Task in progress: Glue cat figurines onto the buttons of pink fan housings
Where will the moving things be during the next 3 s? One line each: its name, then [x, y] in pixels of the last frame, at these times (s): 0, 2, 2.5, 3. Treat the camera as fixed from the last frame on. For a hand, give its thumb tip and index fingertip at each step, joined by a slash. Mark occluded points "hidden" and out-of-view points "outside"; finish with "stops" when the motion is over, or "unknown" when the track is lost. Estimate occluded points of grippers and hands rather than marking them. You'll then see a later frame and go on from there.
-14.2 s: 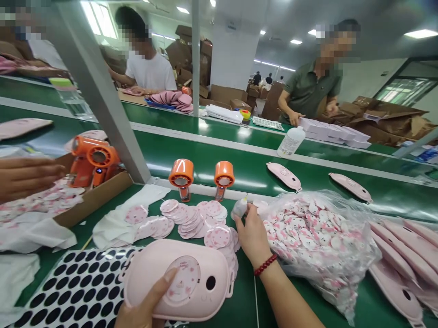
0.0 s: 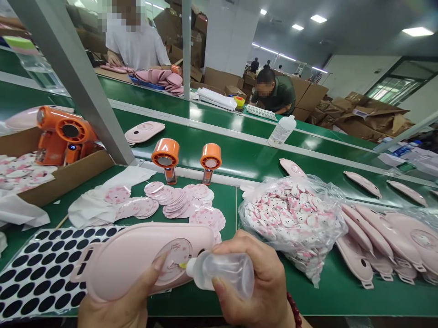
pink oval fan housing: [147, 261] hidden hidden [177, 248]
round pink patterned disc: [171, 260] hidden hidden [189, 247]
small clear glue bottle: [220, 272] [225, 185] stops
right hand: [217, 276]/[214, 259] [229, 188]/[237, 172] [274, 200]/[272, 203] [207, 253]/[204, 234]

